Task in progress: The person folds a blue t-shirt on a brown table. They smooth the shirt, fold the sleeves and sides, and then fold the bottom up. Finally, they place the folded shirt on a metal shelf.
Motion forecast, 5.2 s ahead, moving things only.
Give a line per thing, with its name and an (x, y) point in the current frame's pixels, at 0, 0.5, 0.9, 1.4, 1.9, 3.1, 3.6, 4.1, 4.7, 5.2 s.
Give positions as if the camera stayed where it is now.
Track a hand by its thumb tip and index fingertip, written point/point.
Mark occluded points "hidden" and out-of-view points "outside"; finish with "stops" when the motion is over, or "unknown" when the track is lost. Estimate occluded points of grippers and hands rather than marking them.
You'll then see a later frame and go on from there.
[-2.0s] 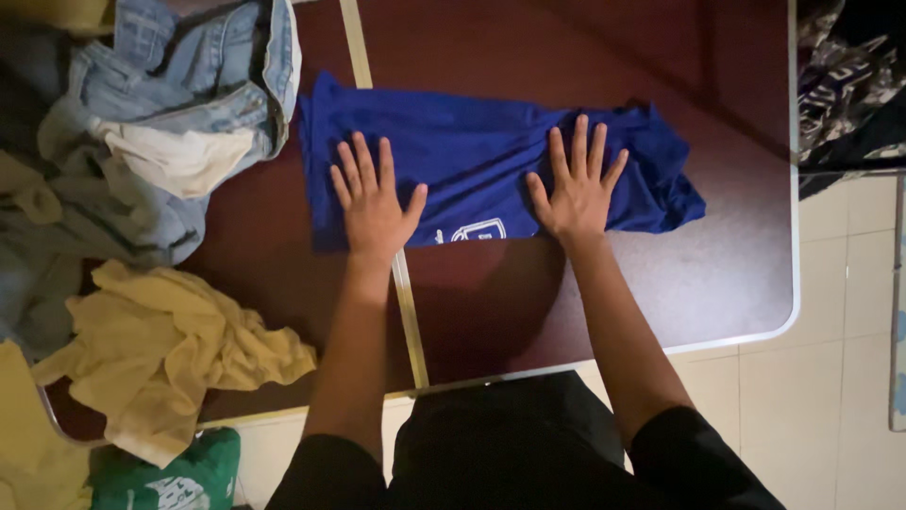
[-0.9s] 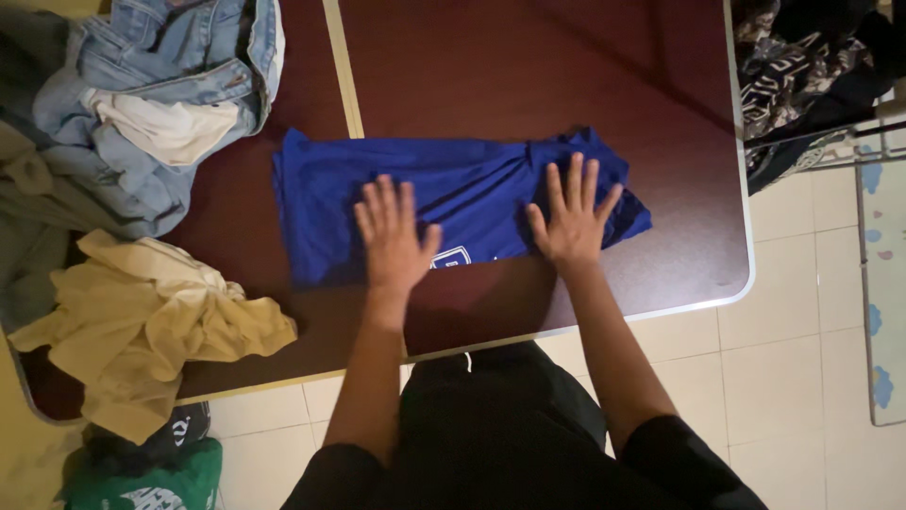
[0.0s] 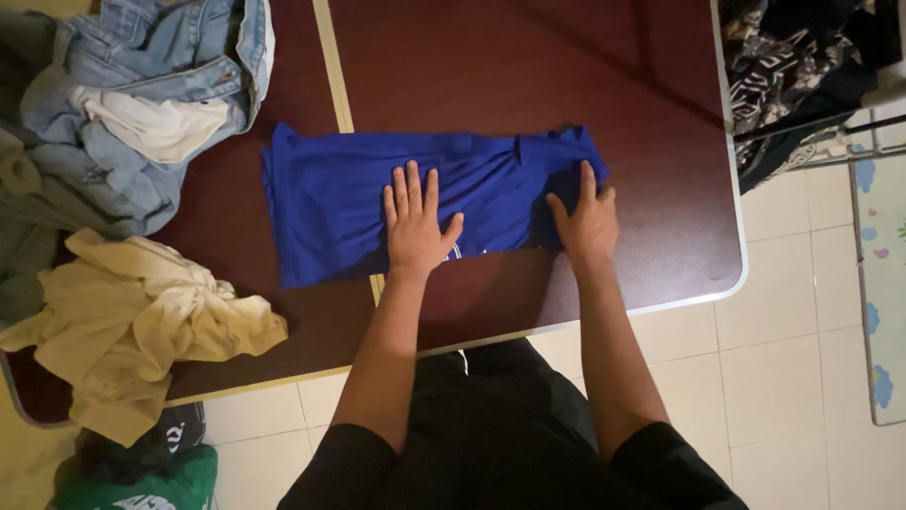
blue t-shirt: (436, 198) (439, 199) (477, 192) (467, 187) (420, 186) (423, 191) (467, 187) (434, 183) (423, 186) (427, 184)
left hand: (459, 214)/(430, 169) (461, 213)/(431, 168) (444, 214)/(418, 168) (444, 214)/(418, 167) (424, 198)/(413, 167) (443, 219)/(392, 163) (412, 219)/(370, 178) (400, 202)/(374, 172) (376, 190)/(369, 173) (400, 205)/(373, 167)
right hand: (550, 199)/(590, 163) (570, 201)/(593, 165) (608, 200)/(656, 167) (600, 183)/(633, 132) (449, 209)/(452, 171) (494, 204)/(531, 160) (557, 193)/(580, 148) (488, 174)/(484, 144) (387, 239)/(382, 218) (418, 202)/(426, 156)

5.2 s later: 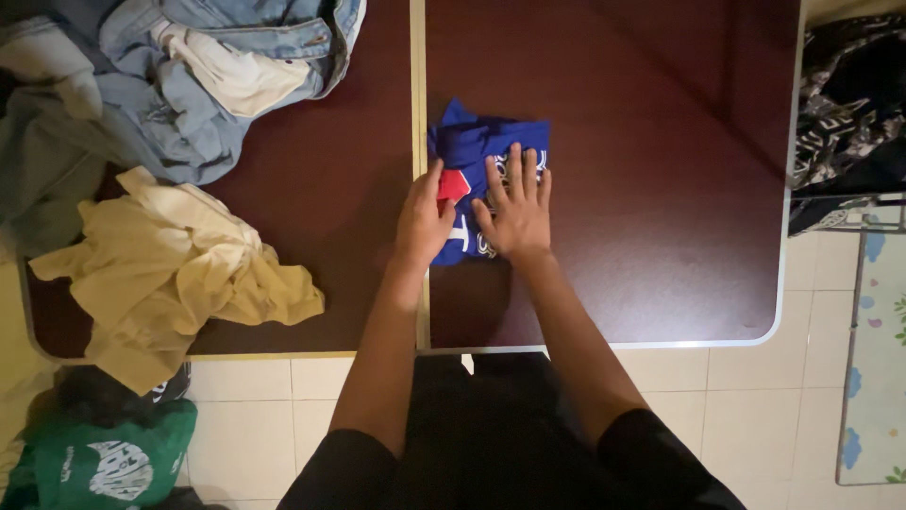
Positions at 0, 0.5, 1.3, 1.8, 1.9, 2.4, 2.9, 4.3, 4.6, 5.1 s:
blue t-shirt: (488, 184) (483, 182) (473, 252) (470, 295) (469, 298) (489, 314) (563, 322) (673, 360) (725, 363) (773, 368)
left hand: (456, 200)/(438, 158) (471, 192)/(454, 152) (458, 232)/(429, 206) (458, 287)/(442, 251) (458, 292)/(442, 256) (475, 299)/(459, 269) (542, 308)/(524, 281) (654, 346)/(638, 322) (704, 347)/(686, 327) (747, 354)/(727, 333)
right hand: (475, 201)/(492, 156) (490, 195)/(496, 156) (491, 250)/(512, 215) (491, 277)/(508, 246) (492, 284)/(509, 253) (515, 298)/(530, 264) (581, 319)/(601, 271) (700, 356)/(717, 322) (754, 359)/(767, 324) (807, 367)/(819, 330)

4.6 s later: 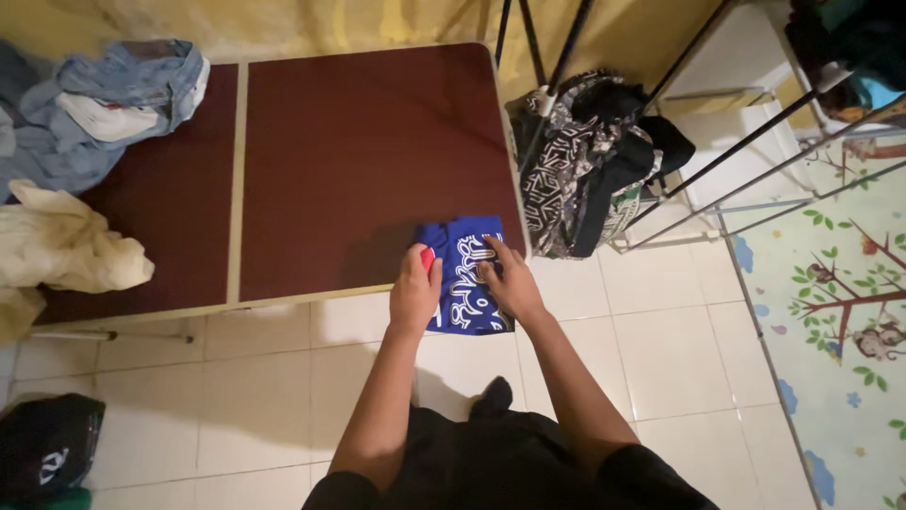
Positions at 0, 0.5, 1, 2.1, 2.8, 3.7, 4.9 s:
blue t-shirt: (464, 275) (498, 270) (508, 273) (628, 271) (641, 262) (743, 248) (791, 235)
left hand: (440, 261)/(423, 247) (472, 259)/(453, 246) (486, 261)/(467, 242) (609, 261)/(590, 240) (622, 253)/(604, 229) (715, 240)/(695, 219) (767, 222)/(749, 199)
right hand: (482, 265)/(489, 238) (517, 261)/(520, 232) (527, 266)/(535, 237) (652, 262)/(653, 234) (667, 257)/(670, 230) (769, 239)/(764, 214) (821, 222)/(813, 202)

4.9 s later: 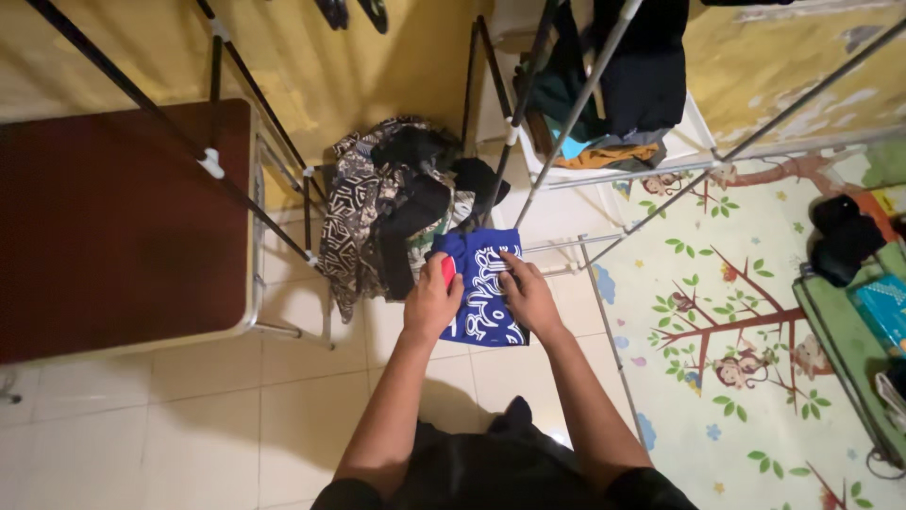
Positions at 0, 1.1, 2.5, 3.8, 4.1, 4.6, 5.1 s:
blue t-shirt: (480, 288) (535, 267) (629, 242) (644, 237) (657, 238) (656, 238) (661, 228)
left hand: (458, 275)/(440, 252) (514, 260)/(496, 238) (605, 240)/(584, 222) (618, 234)/(599, 215) (633, 234)/(613, 215) (632, 235)/(611, 215) (636, 223)/(615, 201)
right hand: (501, 275)/(501, 254) (556, 258)/(557, 233) (650, 229)/(644, 206) (667, 225)/(664, 202) (679, 225)/(674, 201) (676, 226)/(672, 201) (684, 215)/(680, 189)

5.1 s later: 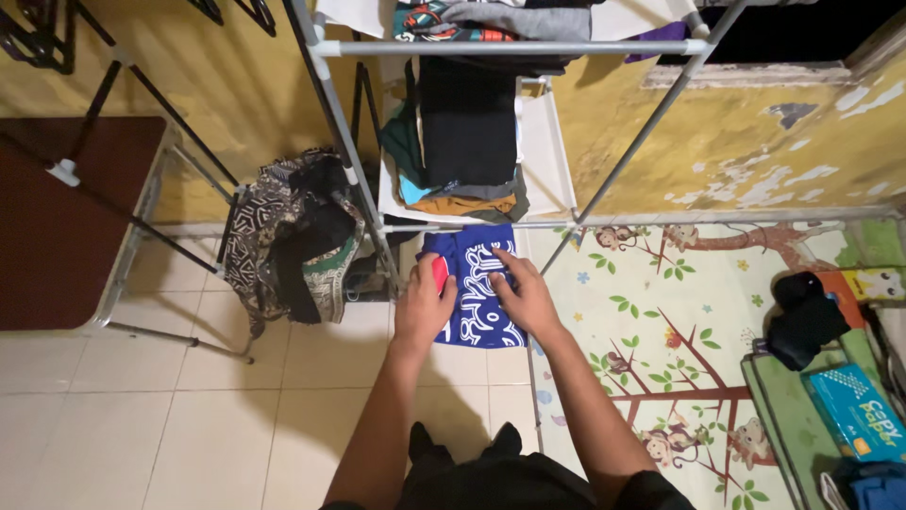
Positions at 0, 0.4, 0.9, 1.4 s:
blue t-shirt: (474, 286) (470, 252) (465, 226) (481, 176)
left hand: (452, 278)/(433, 254) (448, 246)/(426, 216) (443, 221)/(418, 185) (462, 173)/(429, 123)
right hand: (493, 277)/(496, 249) (495, 245)/(499, 213) (494, 218)/(499, 181) (527, 169)/(538, 126)

